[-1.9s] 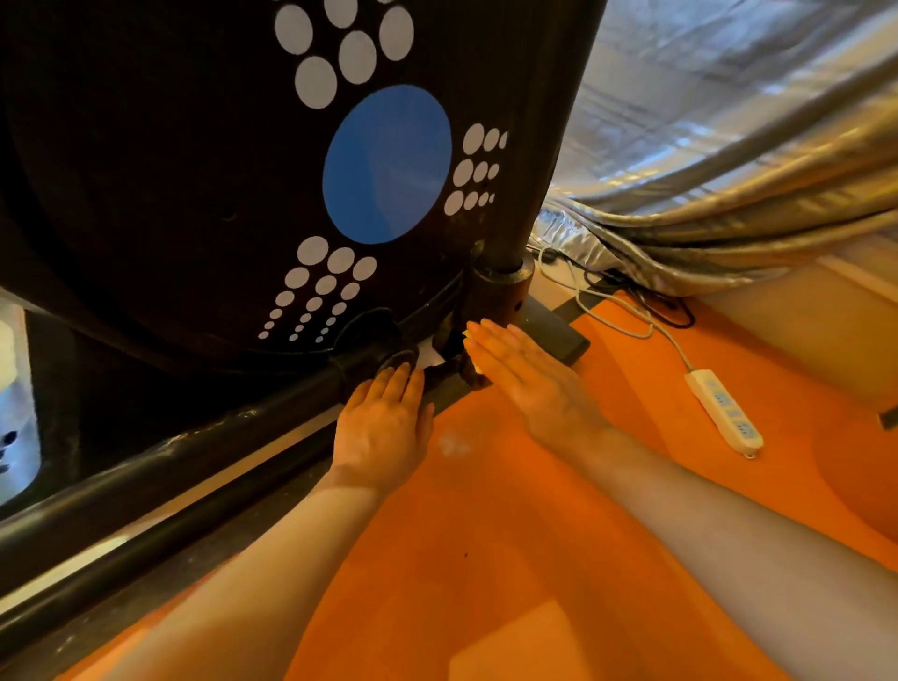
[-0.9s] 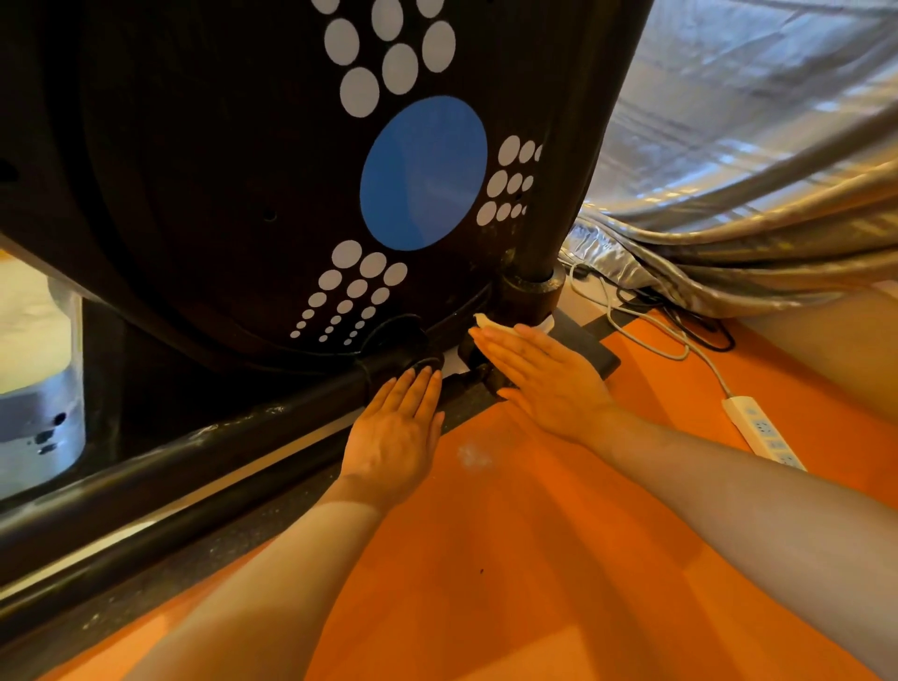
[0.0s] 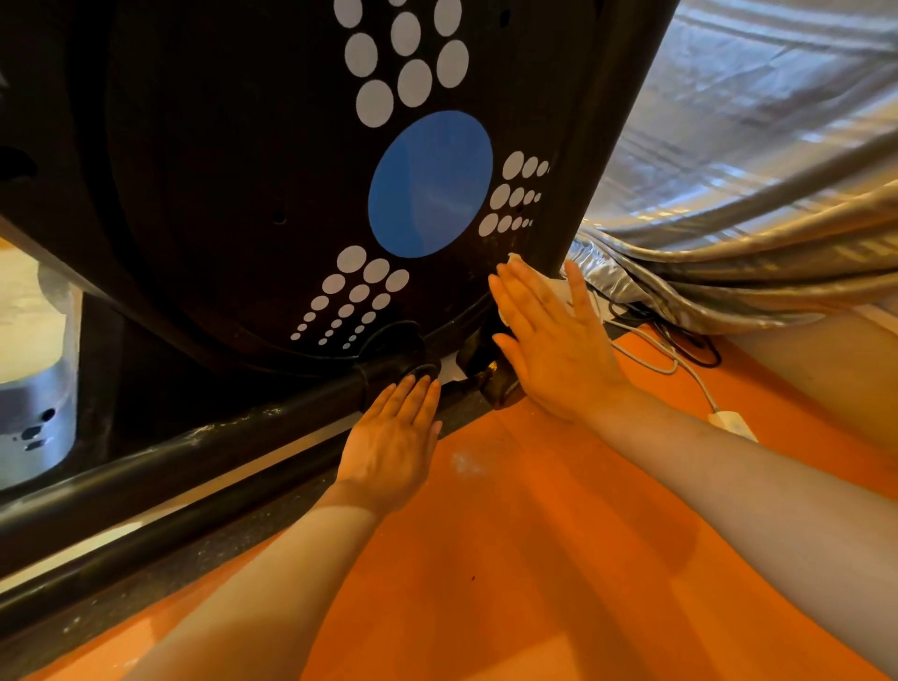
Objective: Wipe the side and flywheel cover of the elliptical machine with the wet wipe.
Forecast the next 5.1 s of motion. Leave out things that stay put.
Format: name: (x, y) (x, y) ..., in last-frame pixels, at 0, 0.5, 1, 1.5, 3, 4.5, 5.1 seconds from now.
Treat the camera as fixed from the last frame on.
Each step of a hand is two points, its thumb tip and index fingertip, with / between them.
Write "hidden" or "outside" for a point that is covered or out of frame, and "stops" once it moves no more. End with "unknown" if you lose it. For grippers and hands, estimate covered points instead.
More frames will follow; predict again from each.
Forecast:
white wet wipe: (540, 282) (550, 315) (553, 306) (559, 300) (496, 284) (562, 184) (571, 162)
left hand: (440, 424)/(439, 370) (438, 423)/(432, 377) (445, 422)/(435, 376) (433, 425)/(422, 394) stops
right hand: (498, 326)/(502, 272) (539, 343)/(552, 285) (518, 318)/(558, 261) (511, 345)/(551, 280) (437, 287)/(487, 226) (573, 229)/(524, 187) (551, 219)/(524, 170)

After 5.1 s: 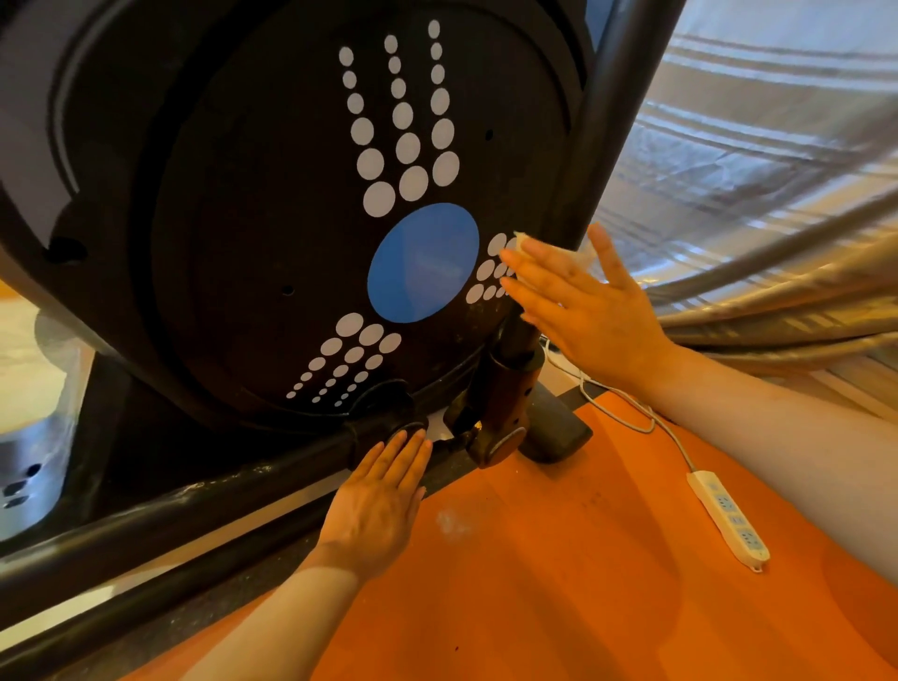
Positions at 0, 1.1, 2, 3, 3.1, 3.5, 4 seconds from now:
white wet wipe: (544, 253) (570, 153) (589, 91) outside outside outside outside
left hand: (421, 482)/(416, 453) (555, 310)/(530, 232) (554, 315)/(544, 238) (558, 309)/(566, 209) (556, 310)/(564, 210) (549, 325)/(565, 206) (544, 337)/(571, 189)
right hand: (529, 298)/(505, 257) (626, 150)/(577, 109) (598, 125)/(578, 34) (612, 27)/outside outside outside outside

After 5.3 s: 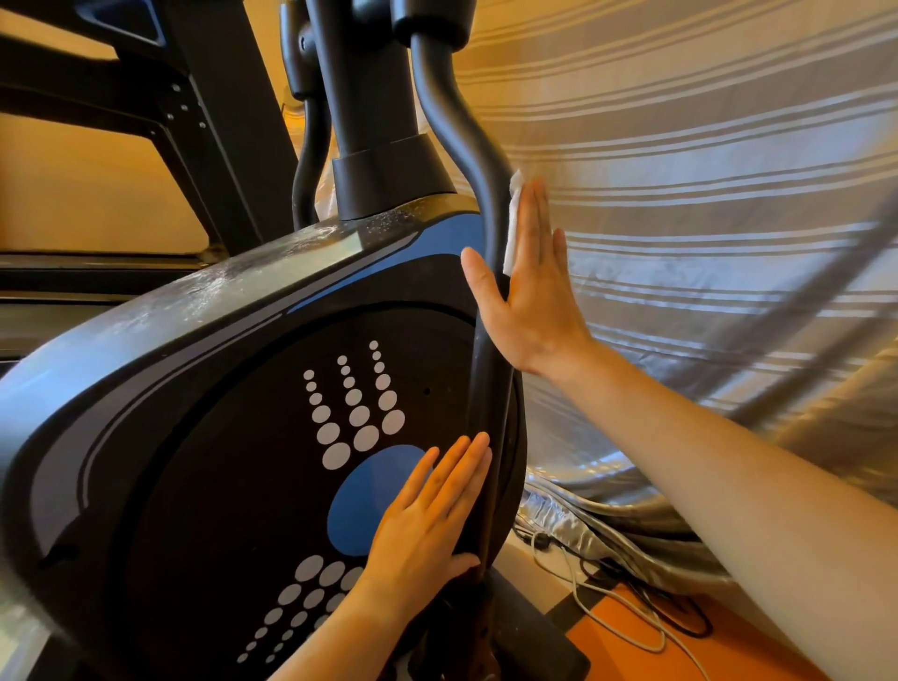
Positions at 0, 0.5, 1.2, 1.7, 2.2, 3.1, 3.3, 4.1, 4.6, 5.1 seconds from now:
white wet wipe: (512, 222) (500, 236) (484, 370) (476, 515) (389, 634) outside outside outside outside outside
left hand: (479, 580)/(476, 441) (480, 582)/(477, 442) (457, 607)/(454, 495) (402, 664)/(389, 556) outside/(338, 645) outside outside outside outside outside
right hand: (467, 245)/(526, 174) (456, 274)/(517, 199) (473, 409)/(457, 359) (467, 570)/(449, 529) (402, 638)/(385, 603) outside/(269, 673) outside outside outside outside

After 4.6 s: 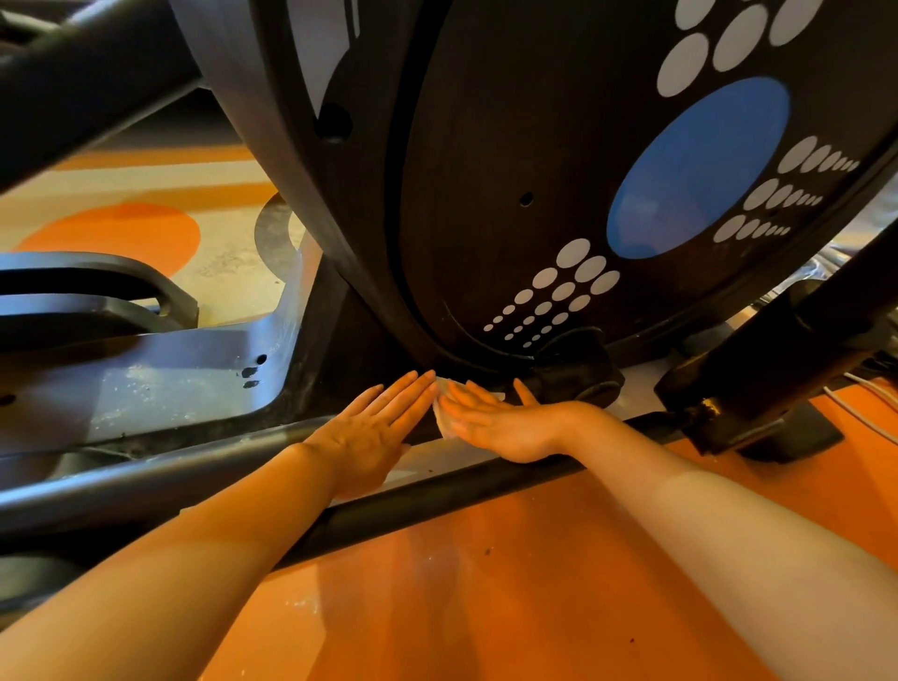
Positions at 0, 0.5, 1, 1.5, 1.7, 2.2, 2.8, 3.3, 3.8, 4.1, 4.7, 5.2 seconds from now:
white wet wipe: (443, 410) (456, 413) (466, 411) (452, 413) (442, 414) (430, 428) (408, 424) (386, 434) (366, 439) (329, 449) (312, 453) (284, 464)
left hand: (415, 439)/(429, 379) (442, 433)/(458, 384) (437, 440)/(454, 395) (430, 425)/(456, 373) (415, 422)/(443, 369) (391, 425)/(442, 386) (400, 424)/(396, 395) (389, 426)/(395, 373) (367, 435)/(380, 374) (334, 441)/(351, 380) (319, 446)/(333, 382) (285, 458)/(309, 395)
right hand: (455, 422)/(437, 391) (464, 416)/(470, 379) (463, 418)/(475, 378) (458, 421)/(465, 380) (460, 420)/(465, 381) (459, 423)/(461, 383) (457, 422)/(459, 383) (460, 424)/(460, 384) (460, 424)/(458, 385) (460, 425)/(457, 384) (461, 415)/(451, 391) (360, 464)/(383, 489)

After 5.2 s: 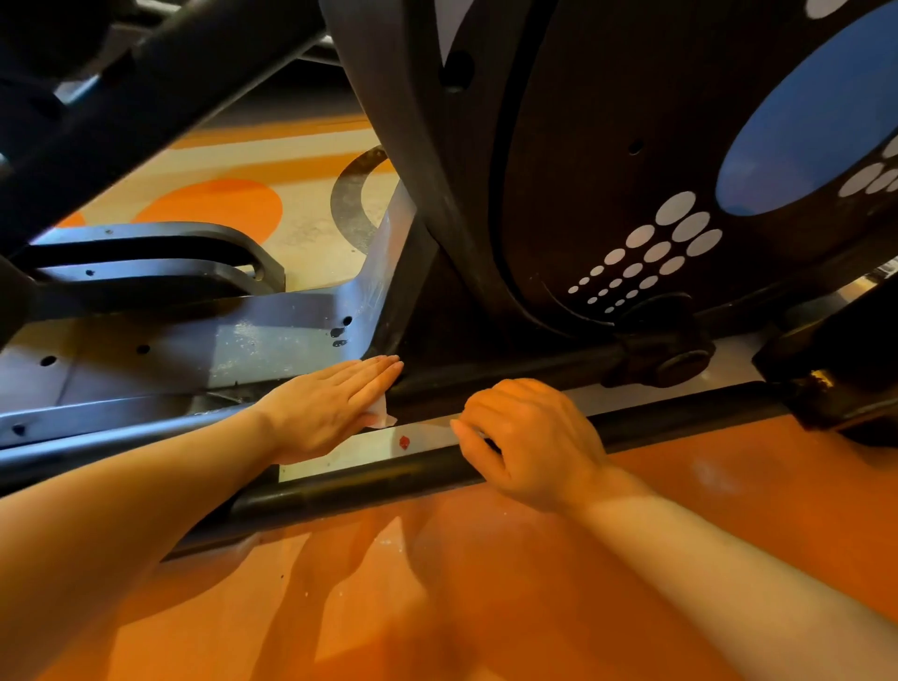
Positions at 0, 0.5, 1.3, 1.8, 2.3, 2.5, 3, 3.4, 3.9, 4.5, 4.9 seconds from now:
white wet wipe: (379, 413) (372, 412) (317, 420) (306, 422) (302, 428) (251, 439) (250, 440) (188, 444) (186, 445) (148, 450) (192, 443)
left hand: (382, 407)/(399, 351) (377, 411)/(392, 352) (321, 421)/(337, 357) (299, 426)/(320, 358) (306, 428)/(327, 368) (251, 435)/(278, 377) (253, 438)/(276, 376) (199, 444)/(200, 376) (192, 445)/(192, 376) (155, 459)/(142, 384) (196, 447)/(199, 370)
right hand: (455, 414)/(474, 439) (468, 412)/(469, 419) (464, 433)/(453, 404) (463, 427)/(454, 405) stops

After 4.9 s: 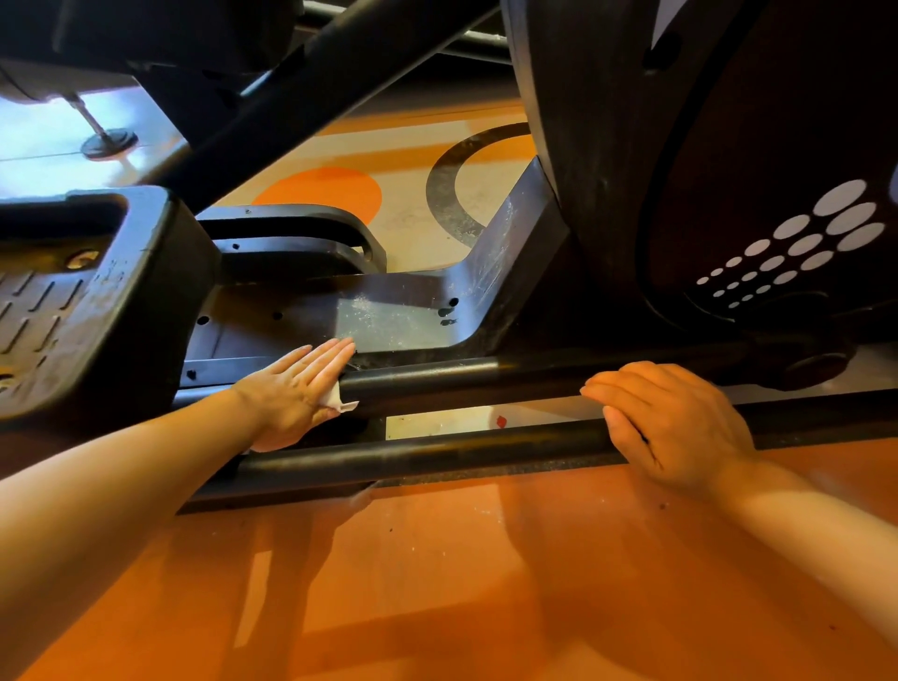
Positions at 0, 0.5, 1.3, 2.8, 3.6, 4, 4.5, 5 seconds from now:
white wet wipe: (334, 399) (440, 385) (439, 351) (384, 309) (344, 323) (335, 329) (334, 326) (321, 343)
left hand: (340, 402)/(338, 336) (443, 388)/(447, 330) (425, 368)/(424, 352) (375, 323)/(362, 282) (317, 329)/(289, 308) (322, 328)/(303, 305) (302, 337)/(271, 312) (305, 345)/(258, 322)
right hand: (606, 401)/(584, 388) (605, 399)/(585, 389) (523, 360)/(508, 349) (398, 301)/(391, 296) (344, 338)/(347, 313) (341, 340)/(329, 320) (342, 329)/(330, 289) (331, 349)/(308, 325)

